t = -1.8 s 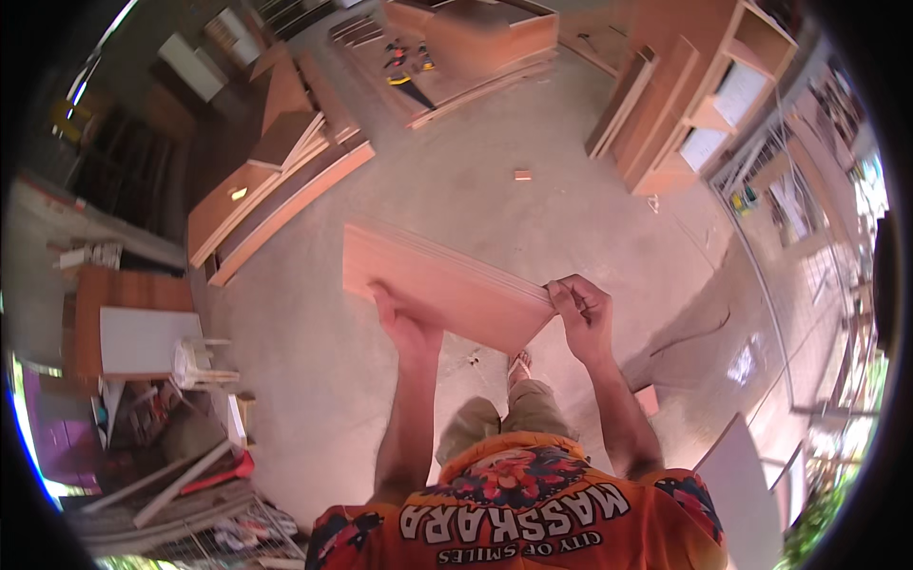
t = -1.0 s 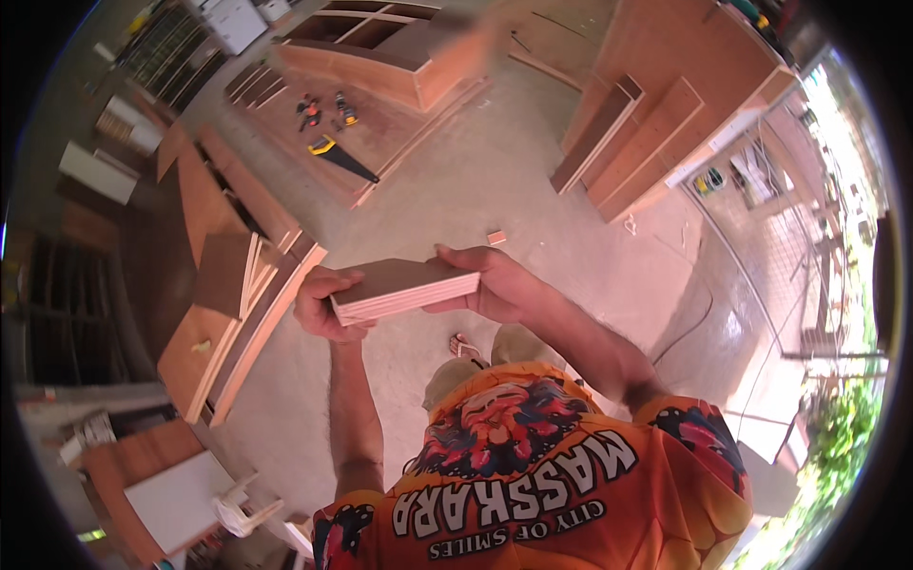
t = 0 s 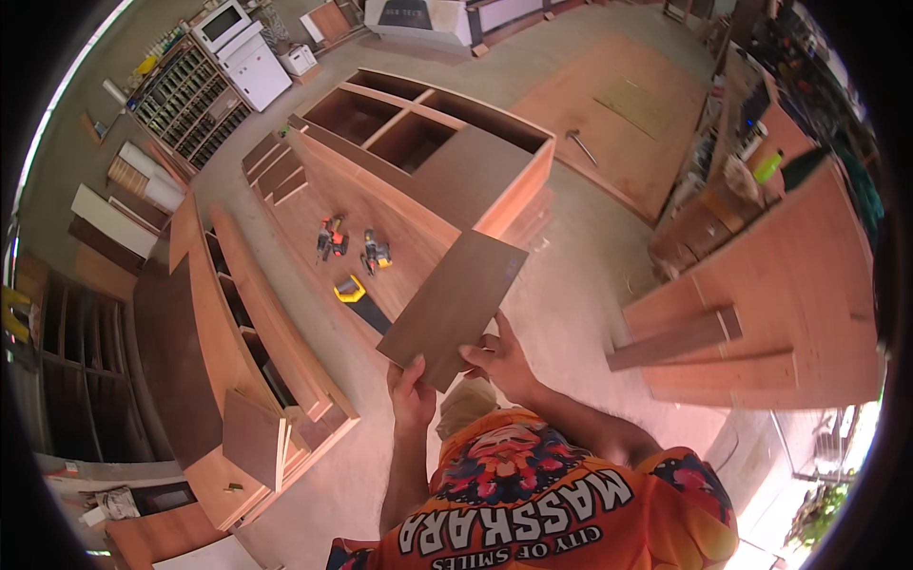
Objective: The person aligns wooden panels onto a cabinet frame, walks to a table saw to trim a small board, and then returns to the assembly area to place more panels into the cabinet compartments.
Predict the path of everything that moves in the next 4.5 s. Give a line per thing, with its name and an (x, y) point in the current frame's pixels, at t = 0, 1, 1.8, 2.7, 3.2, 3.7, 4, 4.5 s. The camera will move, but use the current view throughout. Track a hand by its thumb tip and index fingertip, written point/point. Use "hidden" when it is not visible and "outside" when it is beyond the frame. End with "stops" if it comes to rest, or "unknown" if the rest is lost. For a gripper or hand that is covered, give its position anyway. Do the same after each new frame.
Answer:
small wood-grain panel marked TVCC 44: (454, 306) (428, 184) (503, 219) (522, 141) (519, 145) (517, 143) (520, 141) (526, 150)
left hand: (418, 358)/(413, 332) (386, 193)/(386, 195) (467, 209)/(465, 215) (502, 123)/(487, 125) (496, 125)/(481, 128) (492, 121)/(476, 124) (493, 118)/(479, 119) (496, 117)/(483, 119)
right hand: (466, 348)/(480, 313) (483, 160)/(483, 184) (550, 202)/(548, 215) (548, 148)/(549, 158) (544, 144)/(547, 155) (540, 146)/(543, 155) stops

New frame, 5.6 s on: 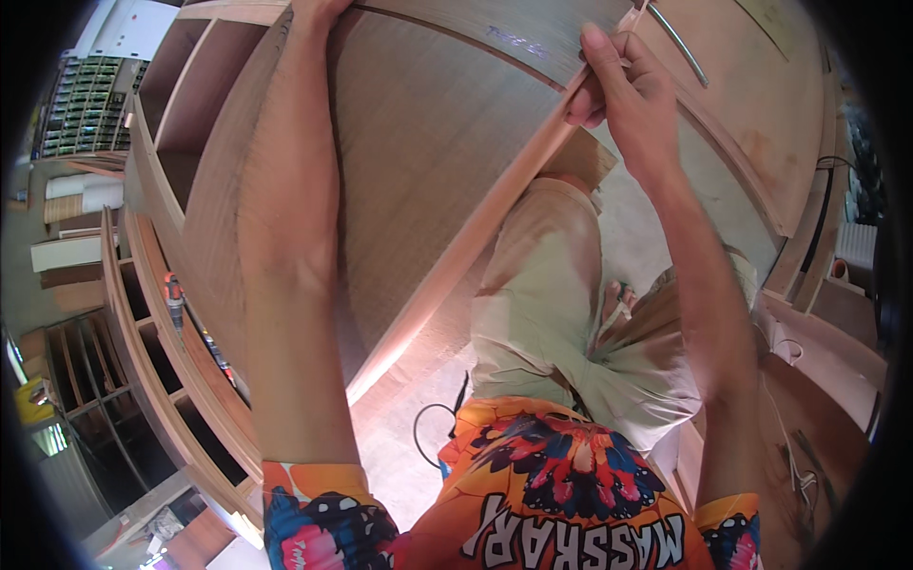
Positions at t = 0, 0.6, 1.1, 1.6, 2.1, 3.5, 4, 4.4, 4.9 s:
small wood-grain panel marked TVCC 44: (492, 26) (493, 27) (497, 2) (493, 7) (494, 7) (496, 16) (494, 12) (492, 9) (496, 3)
right hand: (588, 29)/(583, 60) (588, 32)/(581, 60) (573, 38)/(581, 69) (580, 48)/(599, 65) (568, 61)/(600, 46) (587, 58)/(598, 45) (589, 55)/(584, 60) (580, 62)/(601, 50) (579, 69)/(607, 52)

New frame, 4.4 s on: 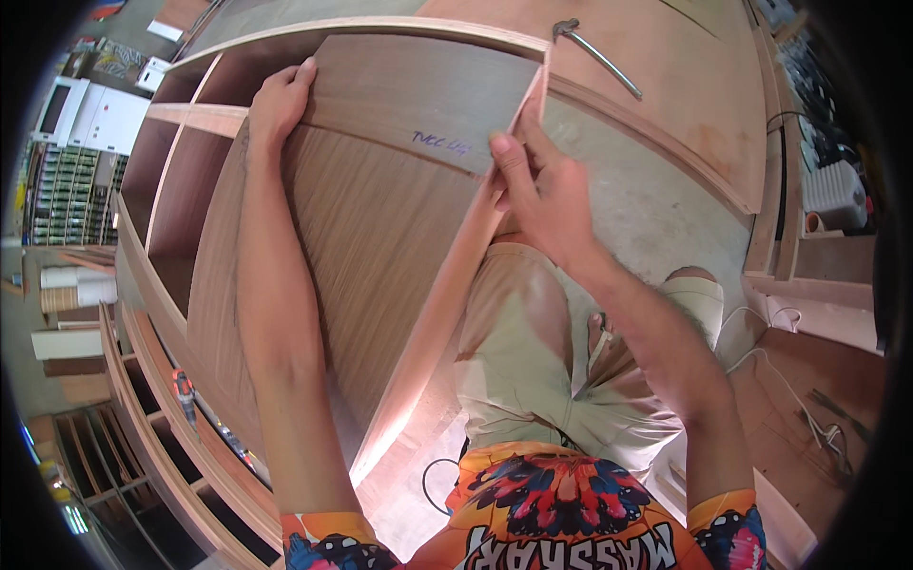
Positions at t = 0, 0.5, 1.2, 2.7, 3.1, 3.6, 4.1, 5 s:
left hand: (311, 60)/(304, 68) (310, 59)/(301, 76) (302, 63)/(300, 79) (281, 57)/(276, 70) (273, 58)/(267, 71) (275, 56)/(267, 70) (370, 57)/(344, 24) (473, 150)/(497, 72)
right hand: (496, 138)/(518, 113) (496, 145)/(524, 113) (489, 153)/(520, 120) (553, 109)/(547, 106) (524, 120)/(525, 148) (491, 134)/(508, 162) (490, 132)/(506, 161) (535, 77)/(520, 107)

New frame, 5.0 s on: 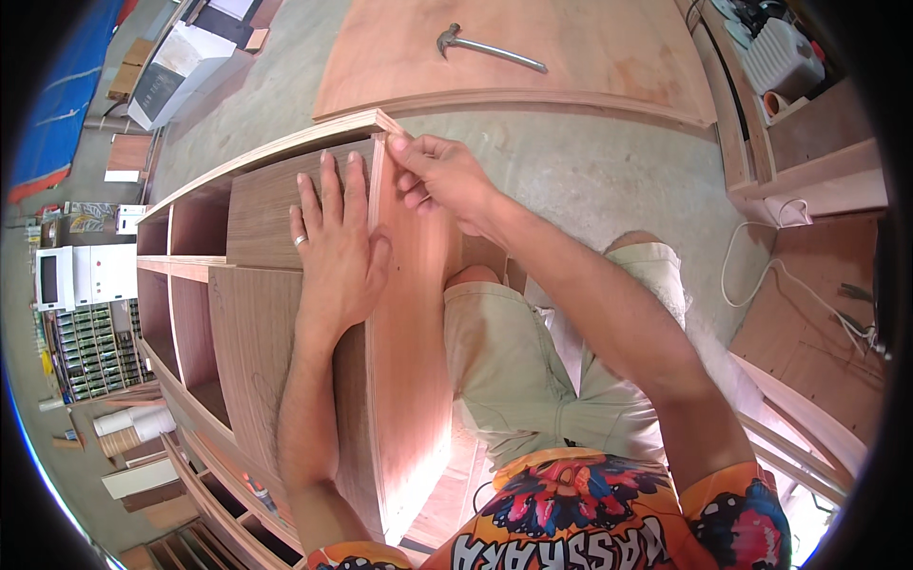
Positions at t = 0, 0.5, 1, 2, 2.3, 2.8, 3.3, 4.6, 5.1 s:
small wood-grain panel marked TVCC 44: (292, 211) (294, 211) (296, 210) (298, 207) (300, 213) (317, 213) (306, 220) stops
large square wood-grain panel marked 50: (278, 363) (278, 363) (278, 363) (278, 363) (278, 363) (278, 363) (301, 363) (295, 356) hidden
right hand: (391, 139)/(396, 170) (387, 142)/(397, 177) (387, 143)/(397, 178) (387, 143)/(393, 174) (364, 161)/(398, 189) (361, 168)/(396, 192) (366, 165)/(395, 190) (373, 161)/(398, 179) (368, 163)/(400, 181)

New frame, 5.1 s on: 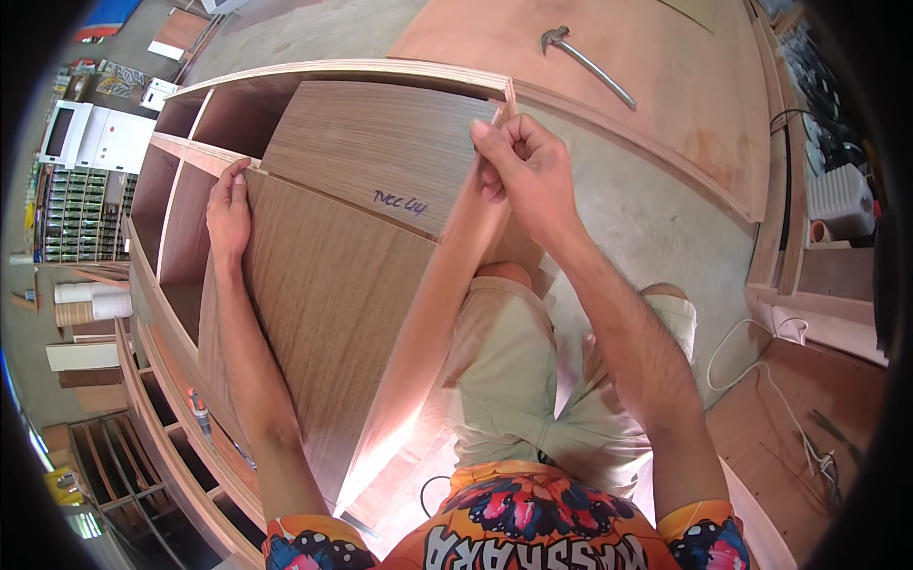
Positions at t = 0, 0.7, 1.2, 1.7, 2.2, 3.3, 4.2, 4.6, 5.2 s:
small wood-grain panel marked TVCC 44: (374, 152) (366, 130) stops
large square wood-grain panel marked 50: hidden hidden (316, 300) (316, 301) (305, 307) (320, 303) (308, 301) (286, 333) (244, 343)
right hand: (476, 125)/(497, 157) (505, 106)/(507, 145) (513, 106)/(509, 144) (513, 106)/(510, 144) (514, 107)/(510, 146) (533, 102)/(528, 136) (405, 365)/(413, 376) (382, 365)/(398, 390) (356, 394)/(395, 411)

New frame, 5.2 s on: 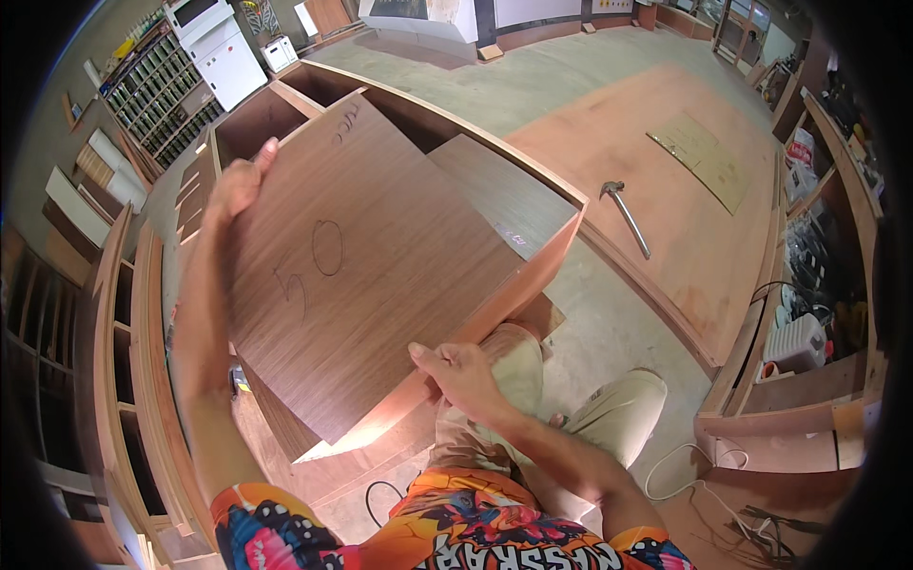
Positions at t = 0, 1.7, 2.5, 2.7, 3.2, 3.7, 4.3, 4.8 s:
large square wood-grain panel marked 50: (364, 264) (141, 567) (113, 521) (115, 514) (113, 511) hidden hidden hidden
small brown rectangular panel: (191, 231) (191, 231) (191, 231) (191, 231) (191, 231) (191, 231) (194, 224) (137, 230)
left hand: (273, 143)/(256, 180) outside (132, 548)/(146, 556) (138, 547)/(151, 556) (133, 494)/(142, 499) (113, 362)/(123, 349) (126, 300)/(133, 298) (127, 283)/(138, 278)
right hand: (416, 347)/(427, 381) (152, 521)/(179, 535) (125, 499)/(131, 500) (126, 503)/(128, 501) (146, 429)/(155, 423) (154, 331)/(167, 319) (198, 246)/(195, 224) (134, 255)/(144, 224)

